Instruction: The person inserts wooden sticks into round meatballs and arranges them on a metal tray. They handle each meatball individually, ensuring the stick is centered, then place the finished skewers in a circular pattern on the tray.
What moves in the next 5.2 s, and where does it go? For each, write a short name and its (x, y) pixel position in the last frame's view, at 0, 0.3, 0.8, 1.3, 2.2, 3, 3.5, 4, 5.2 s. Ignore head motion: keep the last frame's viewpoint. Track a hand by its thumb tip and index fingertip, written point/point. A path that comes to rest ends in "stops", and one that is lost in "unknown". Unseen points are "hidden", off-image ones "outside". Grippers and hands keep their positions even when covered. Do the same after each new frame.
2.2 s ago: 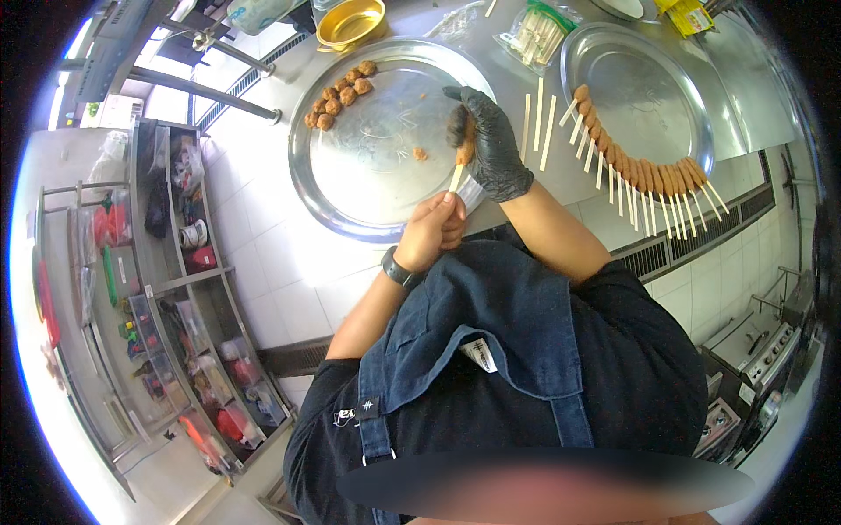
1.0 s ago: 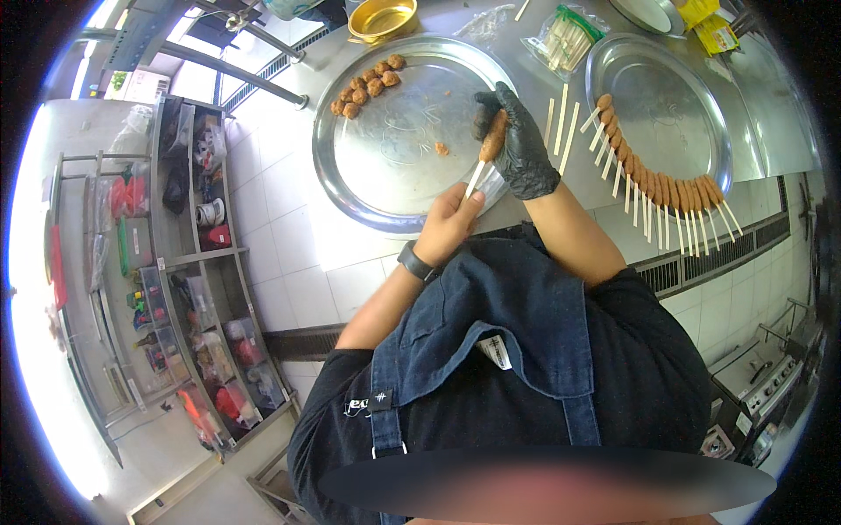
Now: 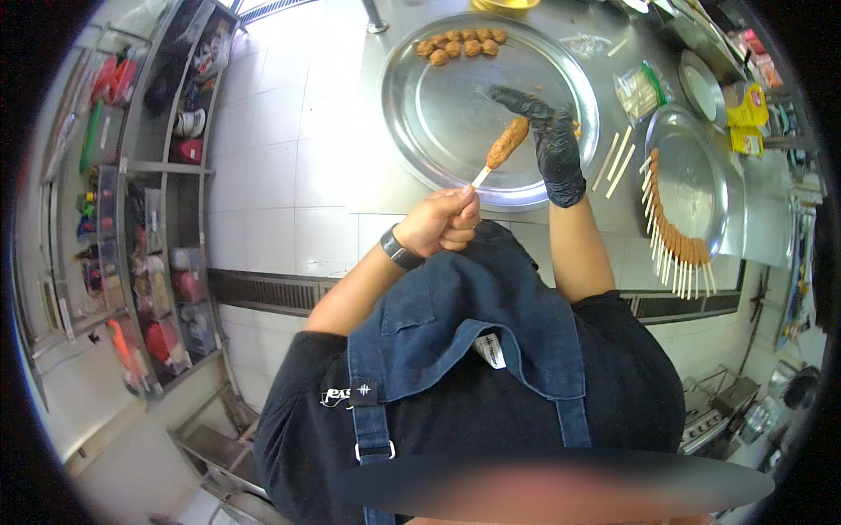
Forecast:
shaped meat skewer: (501, 150) (450, 160) (414, 144) (412, 144) (412, 133) (602, 152) (656, 134) (652, 148) (652, 148)
flat wooden stick: (606, 161) (606, 161) (606, 161) (606, 161) (606, 161) (606, 161) (606, 161) (606, 161) (400, 159)
left hand: (467, 186)/(460, 216) (423, 191)/(412, 221) (394, 181)/(383, 210) (386, 183)/(392, 210) (384, 173)/(397, 176) (561, 180)/(559, 183) (635, 134)/(624, 127) (610, 109)/(600, 113) (401, 143)/(412, 145)
right hand: (562, 110)/(502, 98) (514, 83)/(449, 97) (415, 143)/(415, 118) (487, 98)/(424, 75) (488, 87)/(430, 69) (665, 193)/(656, 167) (673, 311)/(666, 300) (667, 322)/(663, 313) (588, 163)/(579, 150)

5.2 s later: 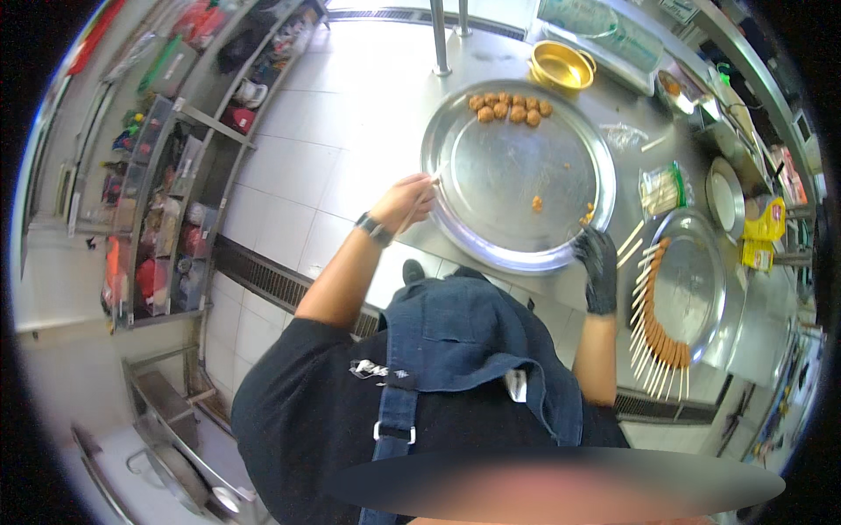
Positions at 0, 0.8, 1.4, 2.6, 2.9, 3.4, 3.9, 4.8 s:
flat wooden stick: (423, 196) (338, 283) (314, 310) (458, 185) (553, 204) (569, 215) (535, 191) (457, 168)
meatball: (534, 118) (542, 124) (501, 189) (560, 196) (565, 196) (576, 203) (556, 175) (487, 163)
left hand: (429, 182)/(438, 186) (308, 347)/(309, 348) (314, 310)/(314, 312) (450, 194)/(460, 209) (534, 214)/(533, 235) (549, 229)/(538, 234) (516, 208)/(509, 217) (451, 185)/(446, 200)
right hand: (591, 246)/(586, 232) (537, 125)/(543, 109) (550, 175)/(567, 155) (570, 179)/(558, 177) (583, 179)/(563, 165) (592, 179)/(574, 182) (586, 165)/(562, 157) (516, 145)/(498, 141)

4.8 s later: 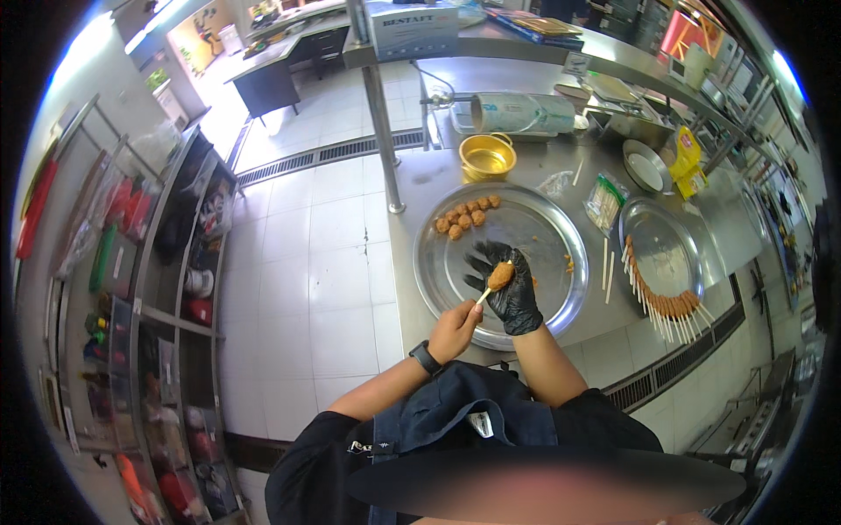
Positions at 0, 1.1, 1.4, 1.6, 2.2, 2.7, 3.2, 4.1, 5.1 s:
flat wooden stick: (486, 293) (562, 296) (569, 283) (571, 281) (554, 285) (537, 292) (554, 291) (540, 285) (552, 291)
meatball: (501, 276) (579, 271) (581, 264) (579, 261) (565, 261) (552, 267) (568, 270) (550, 259) (562, 270)
left hand: (479, 307)/(477, 321) (556, 303)/(558, 324) (568, 295)/(567, 313) (568, 291)/(571, 312) (546, 293)/(553, 317) (538, 306)/(534, 320) (546, 297)/(544, 323) (544, 294)/(546, 304) (547, 302)/(549, 321)
right hand: (515, 250)/(501, 254) (587, 246)/(572, 244) (588, 240)/(574, 238) (583, 233)/(568, 234) (577, 236)/(570, 244) (571, 240)/(546, 241) (576, 236)/(566, 244) (566, 236)/(541, 233) (570, 244)/(553, 237)

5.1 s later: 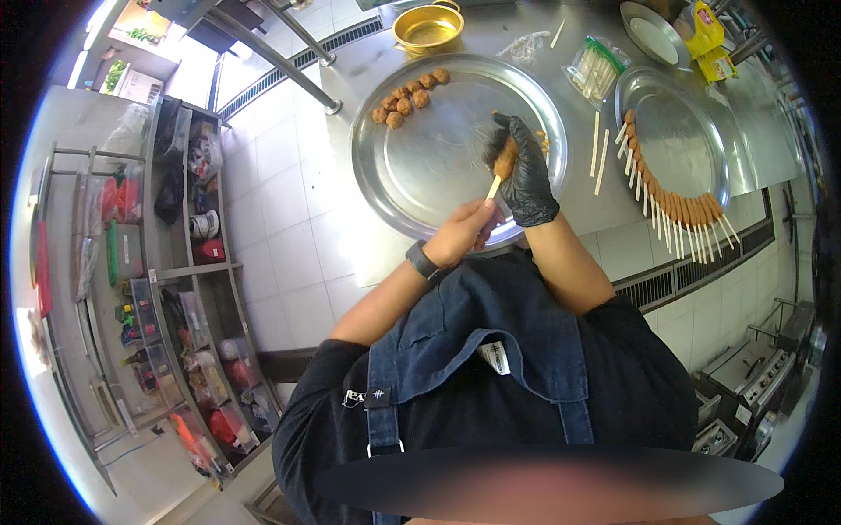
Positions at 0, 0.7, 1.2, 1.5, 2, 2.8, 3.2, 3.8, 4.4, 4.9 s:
flat wooden stick: (495, 185) (513, 173) (508, 179) (498, 184) (482, 192) (502, 178) (529, 162) (572, 176) (559, 178) (479, 179)
meatball: (506, 157) (522, 143) (515, 151) (504, 158) (487, 166) (509, 149) (542, 126) (588, 132) (568, 145) (485, 141)
left hand: (488, 199)/(494, 224) (505, 185)/(511, 219) (507, 192)/(514, 211) (494, 196)/(503, 218) (473, 196)/(481, 230) (494, 196)/(501, 216) (524, 183)/(535, 197) (568, 186)/(576, 199) (556, 195)/(564, 219) (478, 197)/(489, 223)
right hand: (515, 122)/(496, 114) (529, 112)/(500, 110) (518, 118)/(491, 115) (501, 129)/(485, 120) (489, 141)/(475, 140) (508, 127)/(491, 124) (560, 107)/(529, 99) (591, 119)/(563, 115) (567, 115)/(548, 119) (518, 108)/(467, 108)

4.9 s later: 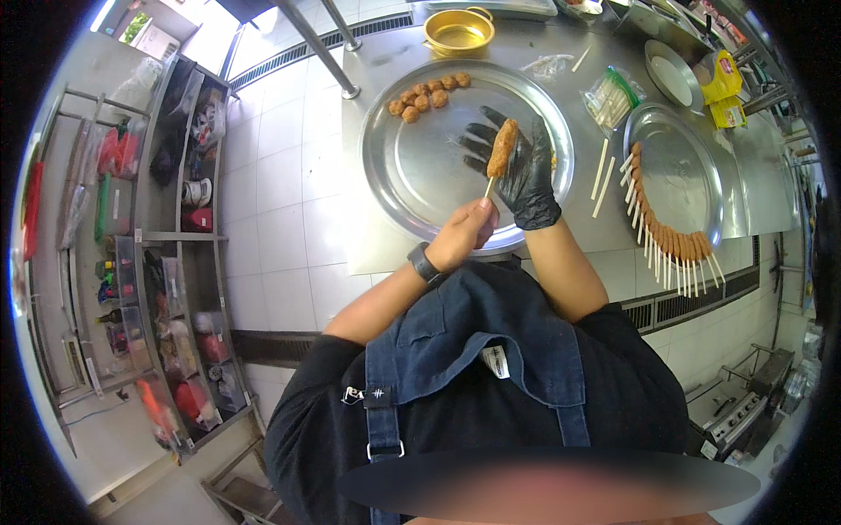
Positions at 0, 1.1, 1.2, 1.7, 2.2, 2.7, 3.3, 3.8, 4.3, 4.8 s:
flat wooden stick: (490, 184) (433, 195) (428, 193) (418, 186) (393, 178) (407, 174) (411, 197) (484, 187) (533, 180) (516, 163)
meatball: (502, 148) (444, 161) (441, 159) (426, 149) (405, 135) (417, 133) (425, 141) (504, 154) (553, 151) (528, 130)
left hand: (486, 201)/(493, 227) (422, 209)/(433, 235) (414, 203)/(430, 231) (407, 197)/(419, 228) (388, 188)/(370, 226) (399, 185)/(414, 206) (406, 192)/(400, 230) (473, 199)/(472, 216) (524, 195)/(529, 204) (513, 181)/(524, 192)
right hand: (538, 122)/(490, 114) (489, 130)/(440, 114) (472, 125)/(429, 116) (426, 138)/(402, 129) (401, 165)/(402, 140) (401, 165)/(414, 122) (406, 176)/(412, 140) (556, 129)/(505, 101) (604, 127)/(555, 98) (579, 106)/(539, 91)

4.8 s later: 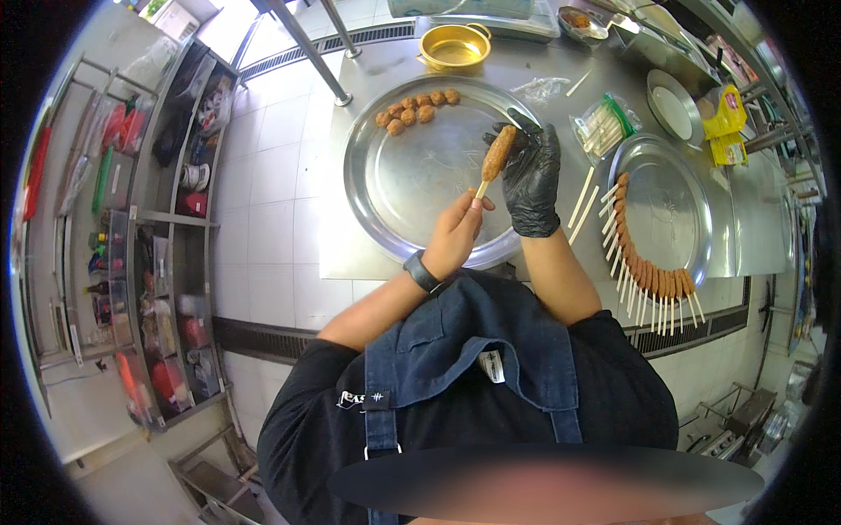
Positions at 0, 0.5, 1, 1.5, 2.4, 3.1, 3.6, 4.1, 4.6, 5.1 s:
flat wooden stick: (484, 186) (478, 198) (470, 208) (474, 212) (485, 208) (488, 213) (488, 212) (471, 202) (465, 206) (480, 216)
meatball: (498, 154) (498, 170) (485, 182) (492, 184) (509, 184) (514, 190) (516, 189) (494, 172) (487, 177) (504, 190)
left hand: (478, 204)/(489, 216) (470, 212)/(475, 230) (461, 216)/(464, 240) (465, 221)/(467, 245) (474, 220)/(479, 232) (480, 227)/(485, 233) (477, 222)/(484, 223) (464, 217)/(472, 217) (461, 220)/(471, 224) (473, 228)/(485, 236)
right hand: (552, 133)/(514, 115) (529, 133)/(480, 129) (499, 146)/(482, 137) (496, 162)/(499, 136) (561, 160)/(513, 132) (565, 170)/(516, 144) (572, 167)/(530, 130) (562, 154)/(510, 121) (510, 137)/(485, 122) (534, 150)/(519, 131)

